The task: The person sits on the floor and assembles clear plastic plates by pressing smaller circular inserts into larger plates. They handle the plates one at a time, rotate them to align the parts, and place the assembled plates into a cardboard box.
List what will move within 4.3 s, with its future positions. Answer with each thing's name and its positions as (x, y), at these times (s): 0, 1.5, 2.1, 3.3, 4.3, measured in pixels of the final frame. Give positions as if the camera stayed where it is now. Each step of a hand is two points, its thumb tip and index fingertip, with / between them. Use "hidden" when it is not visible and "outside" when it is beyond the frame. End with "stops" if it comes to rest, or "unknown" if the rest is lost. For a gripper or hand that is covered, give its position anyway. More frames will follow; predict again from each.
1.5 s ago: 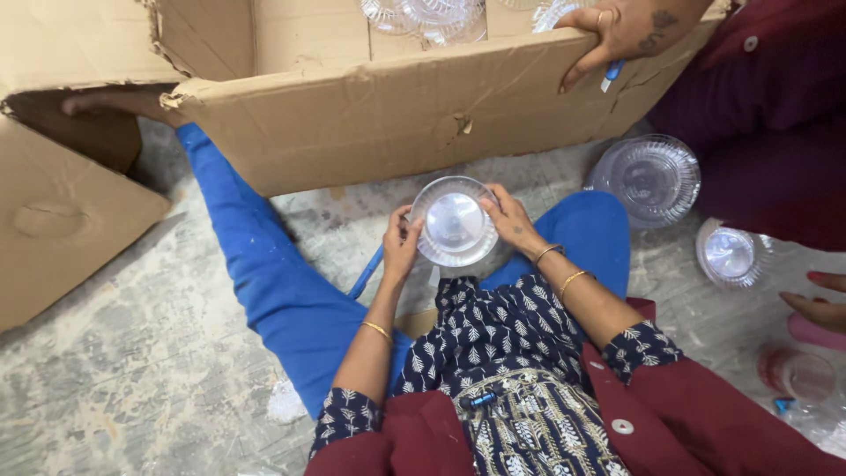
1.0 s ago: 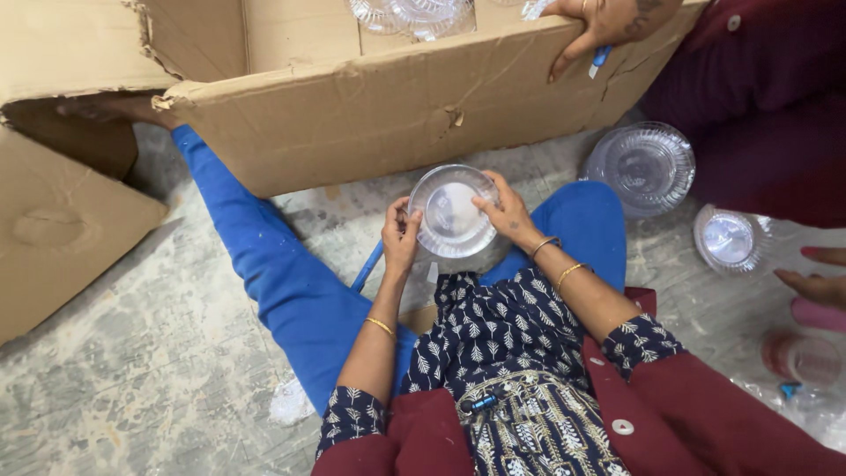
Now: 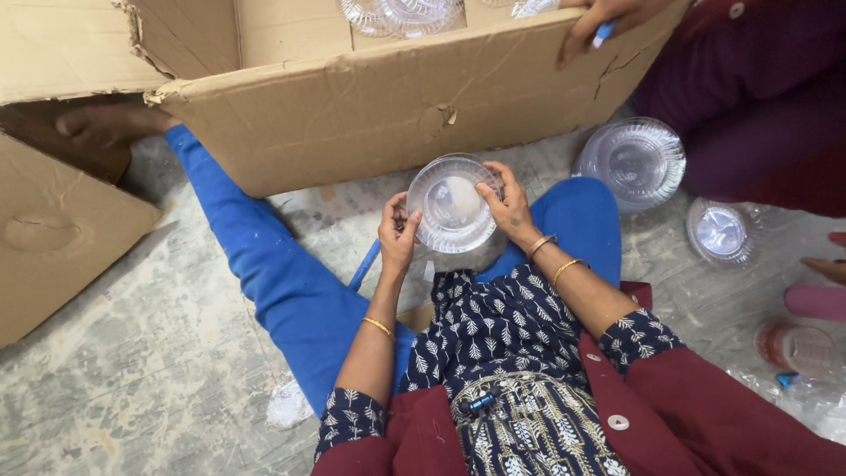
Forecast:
blue-handled cutter: (364, 266) (383, 238) (383, 213) (373, 333) (373, 327)
clear ribbed plastic plate: hidden hidden (464, 207) (461, 294) (459, 291)
left hand: (419, 212)/(408, 194) (378, 242)/(369, 232) (387, 209)/(387, 204) (399, 298)/(383, 270) (398, 297)/(376, 268)
right hand: (479, 186)/(486, 163) (477, 211)/(485, 182) (480, 187)/(485, 176) (509, 254)/(497, 227) (515, 255)/(498, 236)

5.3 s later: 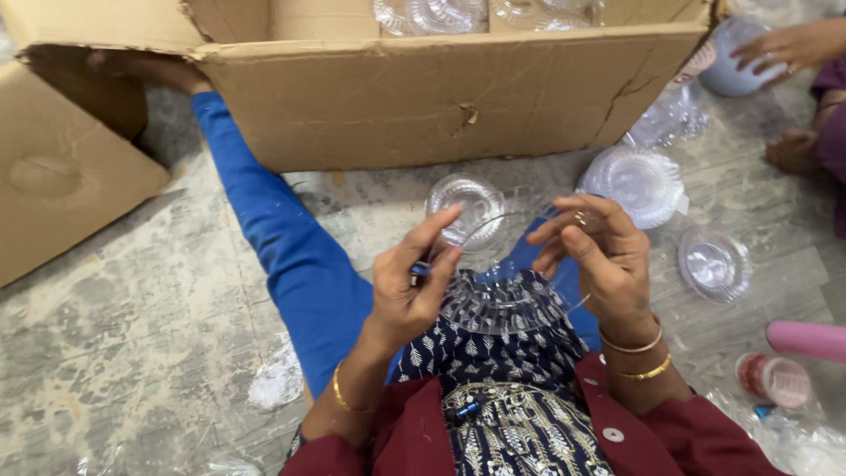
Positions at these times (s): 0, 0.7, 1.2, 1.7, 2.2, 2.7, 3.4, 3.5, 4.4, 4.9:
blue-handled cutter: (420, 268) (390, 217) (415, 228) (418, 225) (405, 244) (386, 254) (385, 257) (386, 257) (412, 262) (413, 260)
clear ribbed plastic plate: (509, 267) (465, 216) (472, 252) (502, 236) (495, 247) (484, 263) (480, 265) (480, 265) (508, 273) (507, 265)
left hand: (456, 254)/(450, 210) (413, 204)/(405, 178) (435, 229)/(436, 210) (449, 215)/(446, 183) (435, 230)/(430, 196) (417, 235)/(414, 216) (416, 239)/(411, 216) (417, 239)/(412, 216) (442, 244)/(439, 221) (449, 237)/(449, 220)
right hand: (571, 232)/(563, 201) (519, 203)/(512, 177) (494, 222)/(490, 200) (559, 197)/(541, 183) (555, 209)/(536, 195) (543, 216)/(520, 205) (533, 222)/(512, 208) (534, 223)/(513, 209) (561, 226)/(540, 213) (567, 225)/(547, 211)

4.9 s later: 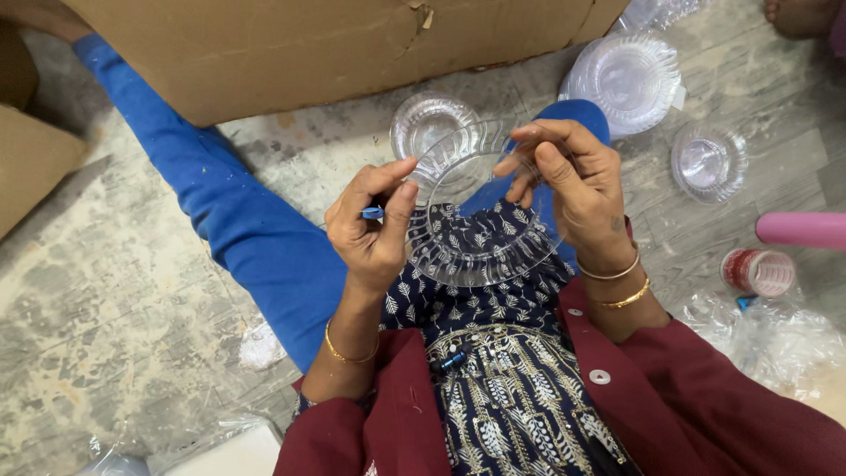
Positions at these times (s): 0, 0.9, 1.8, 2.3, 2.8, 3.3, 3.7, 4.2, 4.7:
blue-handled cutter: (373, 213) (377, 205) (368, 206) (364, 207) (386, 206) (407, 205) (424, 205) hidden hidden
clear ribbed plastic plate: (480, 204) (479, 204) (474, 193) (475, 194) (487, 190) (512, 223) (516, 228) (510, 191) (512, 166)
left hand: (411, 181)/(407, 160) (413, 181)/(405, 156) (402, 177)/(393, 153) (401, 177)/(390, 152) (374, 177)/(377, 135) (420, 185)/(429, 182) (456, 298)/(440, 195) (457, 291)/(425, 210) (483, 265)/(425, 212)
right hand: (546, 149)/(523, 133) (529, 165)/(511, 136) (530, 160)/(510, 142) (533, 158)/(511, 142) (555, 147)/(530, 130) (547, 157)/(524, 142) (545, 154)/(523, 143) (556, 130)/(542, 119) (569, 115)/(558, 105)

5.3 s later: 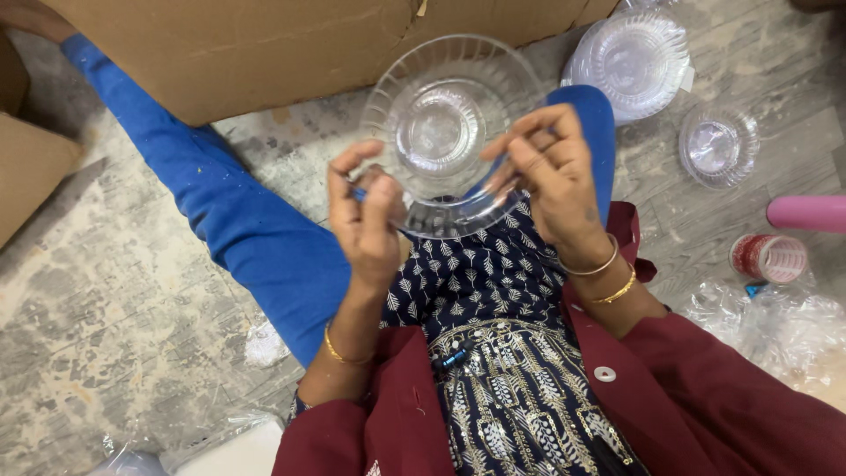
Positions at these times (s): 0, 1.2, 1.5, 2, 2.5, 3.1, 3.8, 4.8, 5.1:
blue-handled cutter: (360, 194) (405, 212) hidden hidden hidden hidden (360, 203) (406, 208) (413, 212)
clear ribbed plastic plate: (452, 136) (493, 172) (494, 156) (494, 142) (493, 133) (483, 118) (454, 171) (480, 125) (481, 115)
left hand: (384, 182)/(374, 148) (464, 273)/(408, 213) (476, 257)/(425, 211) (484, 246)/(425, 207) (486, 238)/(418, 209) (487, 225)/(420, 204) (398, 192)/(391, 198) (468, 237)/(411, 204) (454, 217)/(430, 196)
right hand: (516, 135)/(521, 119) (548, 120)/(541, 101) (555, 110)/(549, 91) (558, 106)/(557, 90) (563, 112)/(562, 94) (546, 125)/(557, 102) (503, 162)/(505, 118) (533, 126)/(530, 110) (534, 133)/(532, 111)

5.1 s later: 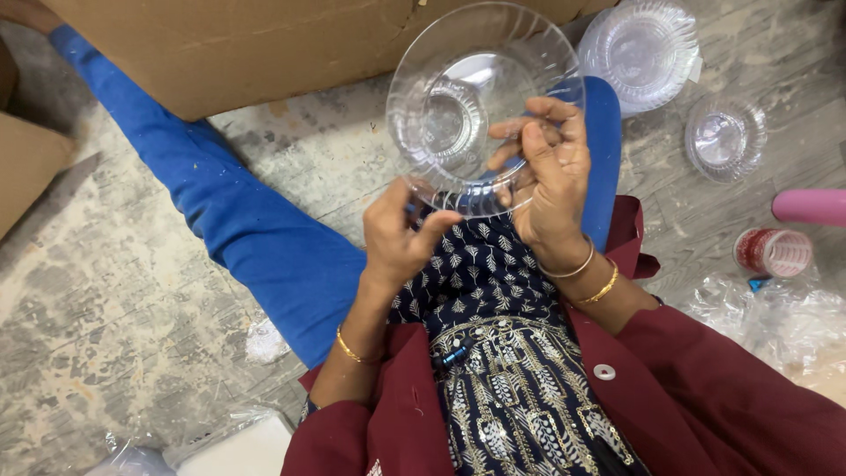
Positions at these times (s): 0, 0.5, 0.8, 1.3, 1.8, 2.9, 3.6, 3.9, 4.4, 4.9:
blue-handled cutter: (415, 209) (376, 196) (398, 200) (363, 229) (390, 211) (370, 214) (400, 242) (416, 242) (414, 241) hidden
clear ribbed plastic plate: (485, 110) (478, 187) (490, 155) (502, 103) (640, 53) stops
clear ribbed plastic plate: hidden hidden hidden hidden hidden (451, 200) (498, 242) (506, 253) (509, 249) (515, 236)
left hand: (457, 214)/(432, 192) (426, 200)/(399, 170) (460, 245)/(406, 199) (470, 219)/(430, 215) (421, 198)/(401, 207) (393, 202)/(377, 170) (445, 303)/(413, 236) (451, 318)/(427, 238) (450, 306)/(417, 243) (461, 287)/(421, 251)
right hand: (540, 128)/(537, 105) (523, 135)/(514, 121) (542, 117)/(535, 105) (562, 97)/(566, 89) (681, 56)/(750, 52) (477, 152)/(471, 124) (505, 187)/(483, 158) (506, 198)/(480, 174) (513, 191)/(491, 166) (521, 181)/(501, 156)

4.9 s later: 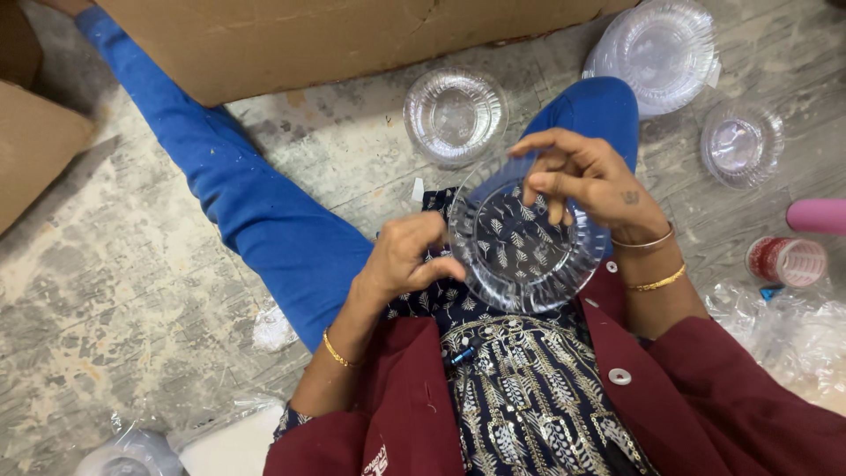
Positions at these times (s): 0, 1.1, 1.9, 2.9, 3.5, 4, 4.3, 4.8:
blue-handled cutter: hidden hidden (415, 214) (429, 211) (381, 216) hidden hidden hidden
left hand: (471, 281)/(432, 244) (463, 268)/(426, 245) (450, 240)/(436, 208) (452, 262)/(442, 212) (472, 288)/(443, 235) (464, 302)/(432, 233) (474, 292)/(439, 235) (465, 294)/(434, 234)
right hand: (536, 176)/(516, 151) (529, 176)/(513, 151) (523, 179)/(504, 152) (521, 180)/(500, 167) (537, 156)/(521, 151) (530, 169)/(515, 163) (545, 149)/(531, 141) (537, 150)/(523, 143)

